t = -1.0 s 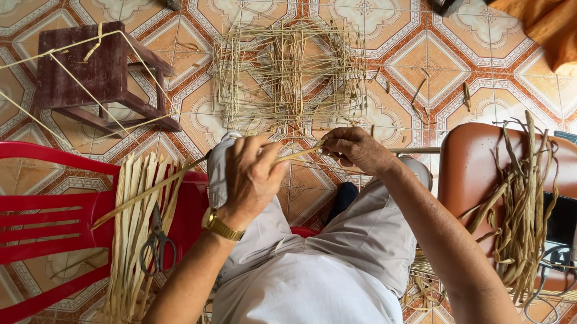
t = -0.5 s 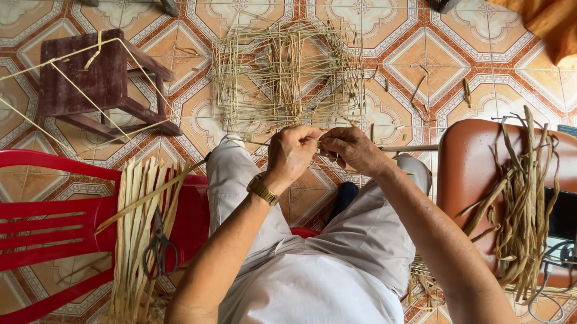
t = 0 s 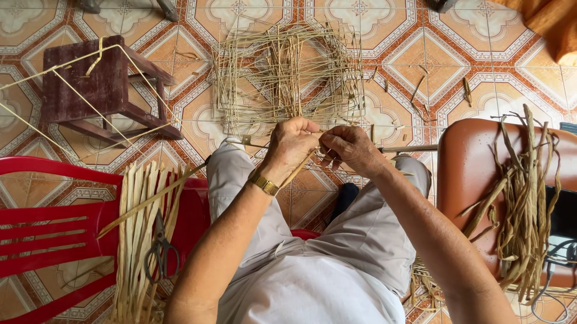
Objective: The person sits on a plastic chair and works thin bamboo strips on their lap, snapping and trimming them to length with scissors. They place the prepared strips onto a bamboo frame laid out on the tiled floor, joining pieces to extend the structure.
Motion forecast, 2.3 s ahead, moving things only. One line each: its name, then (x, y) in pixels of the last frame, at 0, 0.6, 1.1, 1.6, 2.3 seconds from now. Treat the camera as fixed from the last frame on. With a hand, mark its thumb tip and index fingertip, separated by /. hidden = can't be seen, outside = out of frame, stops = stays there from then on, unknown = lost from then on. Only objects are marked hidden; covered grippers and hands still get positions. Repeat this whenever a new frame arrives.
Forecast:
short tan dried fiber strip: (300, 167) (295, 177) (299, 179) (306, 177) (310, 185)
left hand: (318, 140)/(319, 131) (310, 151)/(308, 149) (316, 151)/(323, 146) (310, 147)/(314, 147) (311, 161)/(317, 143)
right hand: (325, 136)/(321, 144) (319, 142)/(319, 148) (320, 143)/(321, 149) (321, 147)/(321, 149) (319, 151)/(321, 152)

